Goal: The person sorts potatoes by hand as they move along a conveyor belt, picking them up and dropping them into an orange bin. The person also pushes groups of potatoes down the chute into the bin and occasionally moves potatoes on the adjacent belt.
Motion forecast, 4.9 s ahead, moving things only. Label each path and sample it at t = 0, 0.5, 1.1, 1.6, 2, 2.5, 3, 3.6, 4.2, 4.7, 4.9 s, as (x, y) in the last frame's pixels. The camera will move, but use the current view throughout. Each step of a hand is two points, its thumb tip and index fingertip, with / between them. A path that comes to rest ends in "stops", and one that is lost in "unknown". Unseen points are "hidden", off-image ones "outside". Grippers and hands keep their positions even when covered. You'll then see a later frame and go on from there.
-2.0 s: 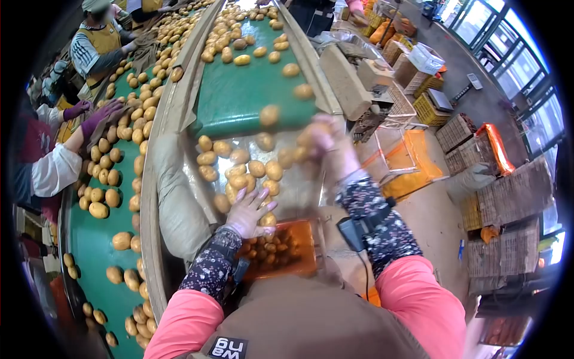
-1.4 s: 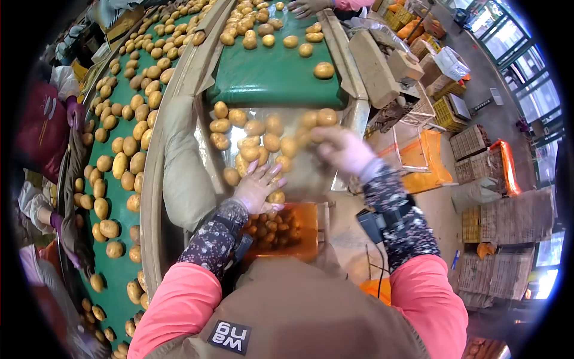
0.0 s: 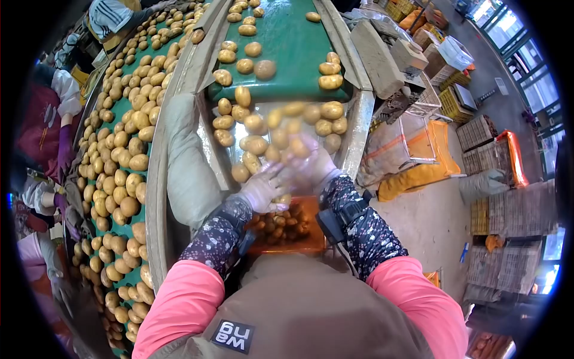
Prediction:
yellow-brown potato: hidden hidden hidden (315, 105) (305, 119) (481, 118) hidden hidden hidden hidden hidden
left hand: (283, 207)/(294, 186) (288, 202)/(295, 179) (299, 187)/(306, 177) (295, 190)/(305, 178) (291, 193)/(304, 181) (295, 188)/(309, 177) (292, 189)/(302, 177) (273, 186)/(275, 166) (276, 196)/(277, 181) (271, 175)/(268, 154) (272, 182)/(271, 165)
right hand: (305, 135)/(292, 137) (276, 131)/(280, 113) (293, 139)/(301, 115) (310, 120)/(312, 112) (300, 124)/(299, 109) (467, 117)/(489, 109) (319, 153)/(310, 129) (281, 151)/(279, 136) (265, 157)/(269, 142) (295, 149)/(296, 120) (297, 141)/(294, 128)

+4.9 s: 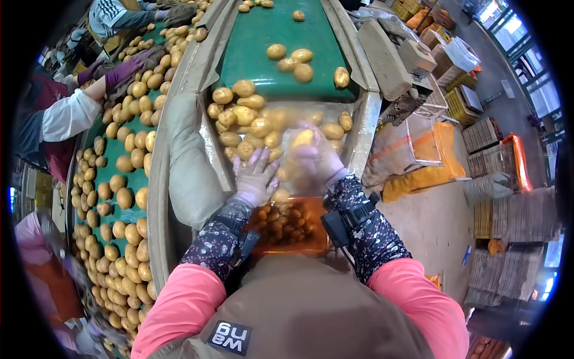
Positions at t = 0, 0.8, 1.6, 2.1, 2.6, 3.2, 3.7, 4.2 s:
long yellow potato: hidden hidden (283, 131) (290, 139) (482, 113) hidden hidden hidden
oval yellow potato: hidden hidden hidden hidden hidden hidden (261, 122) (285, 128)
left hand: (276, 180)/(276, 162) (285, 193)/(289, 181) (286, 188)/(295, 172) (284, 186)/(292, 169) (283, 181)/(295, 167) (280, 195)/(286, 182) (286, 194)/(293, 179) (284, 183)/(288, 163)
right hand: (303, 138)/(300, 124) (260, 135)/(255, 112) (289, 118)/(272, 116) (292, 129)/(280, 124) (466, 110)/(482, 99) (249, 147)/(243, 130) (265, 127)/(263, 112) (290, 118)/(271, 118)

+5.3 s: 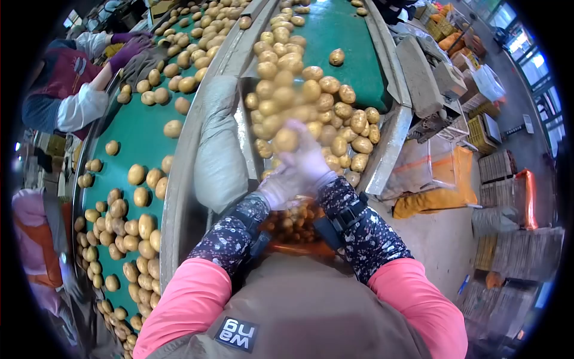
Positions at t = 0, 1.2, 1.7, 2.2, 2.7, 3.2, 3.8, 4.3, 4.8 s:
left hand: (300, 202)/(305, 187) (298, 195)/(307, 182) (294, 180)/(293, 157) (296, 194)/(300, 178) (303, 202)/(304, 174) (298, 208)/(302, 188) (301, 189)/(299, 170) (297, 178)/(295, 159) (296, 201)/(299, 182)
right hand: (277, 156)/(285, 124) (283, 146)/(287, 123) (300, 170)/(299, 161) (284, 117)/(281, 107) (295, 140)/(290, 128) (290, 165)/(289, 151) (311, 159)/(313, 136) (309, 151)/(309, 133) (299, 157)/(297, 146)

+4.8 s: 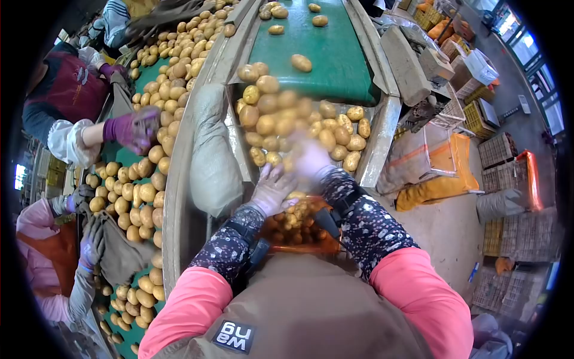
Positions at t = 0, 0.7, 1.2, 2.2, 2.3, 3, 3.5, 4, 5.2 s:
left hand: (294, 199)/(295, 180) (292, 193)/(297, 172) (303, 171)/(303, 149) (298, 164)/(293, 146) (290, 151)/(276, 126) (289, 169)/(281, 146) (293, 178)/(291, 155) (299, 204)/(310, 180) (307, 198)/(313, 176)
right hand: (293, 153)/(291, 143) (315, 127)/(309, 127) (318, 140)/(320, 128) (308, 162)/(304, 139) (308, 168)/(300, 145) (302, 173)/(297, 154) (306, 141)/(306, 129) (311, 147)/(312, 140) (302, 145)/(289, 140)

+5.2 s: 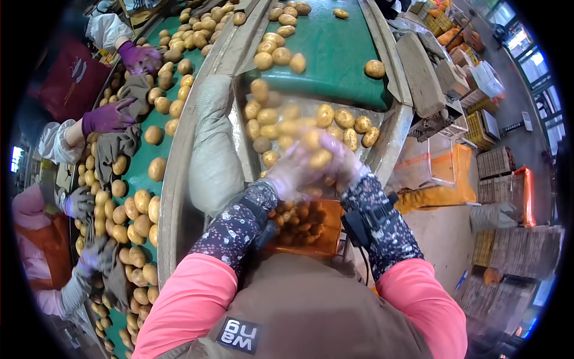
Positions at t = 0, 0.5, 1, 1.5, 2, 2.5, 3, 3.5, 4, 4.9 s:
left hand: (313, 195)/(320, 173) (306, 197)/(319, 172) (309, 194)/(320, 171) (307, 197)/(315, 171) (305, 178)/(299, 146) (298, 157)/(288, 127) (297, 151)/(279, 123) (306, 194)/(311, 162) (299, 170)/(294, 143) (305, 179)/(300, 153)
right hand: (316, 141)/(301, 133) (257, 232)/(253, 235) (289, 215)/(284, 219) (311, 175)/(316, 145) (313, 154)/(313, 128) (314, 158)/(311, 135) (309, 159)/(313, 144) (308, 152)/(305, 134) (324, 140)/(331, 116) (315, 151)/(320, 134)

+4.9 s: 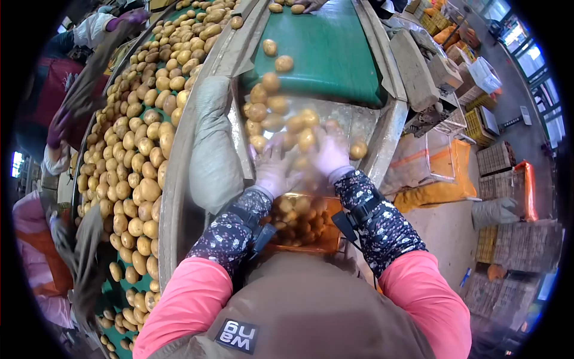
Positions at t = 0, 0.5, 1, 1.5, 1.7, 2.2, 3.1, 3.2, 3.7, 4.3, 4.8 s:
large round brownish potato: hidden hidden hidden (296, 135) (304, 129) (327, 130) (340, 136) (338, 135) (331, 136) (343, 138) hidden
left hand: (300, 176)/(295, 150) (298, 182)/(297, 159) (293, 175)/(290, 143) (288, 192)/(304, 166) (295, 190)/(312, 172) (306, 177)/(326, 167) (302, 176)/(318, 166) (302, 176)/(319, 166) (305, 176)/(320, 166) (305, 174)/(322, 165) (307, 170)/(324, 161)
right hand: (309, 146)/(314, 129) (295, 151)/(289, 136) (307, 152)/(310, 134) (296, 142)/(291, 125) (297, 137)/(298, 119) (328, 124)/(320, 116) (342, 123)/(328, 128) (342, 120)/(327, 124) (320, 138)/(322, 118) (326, 145)/(333, 120) (402, 135)/(404, 128)

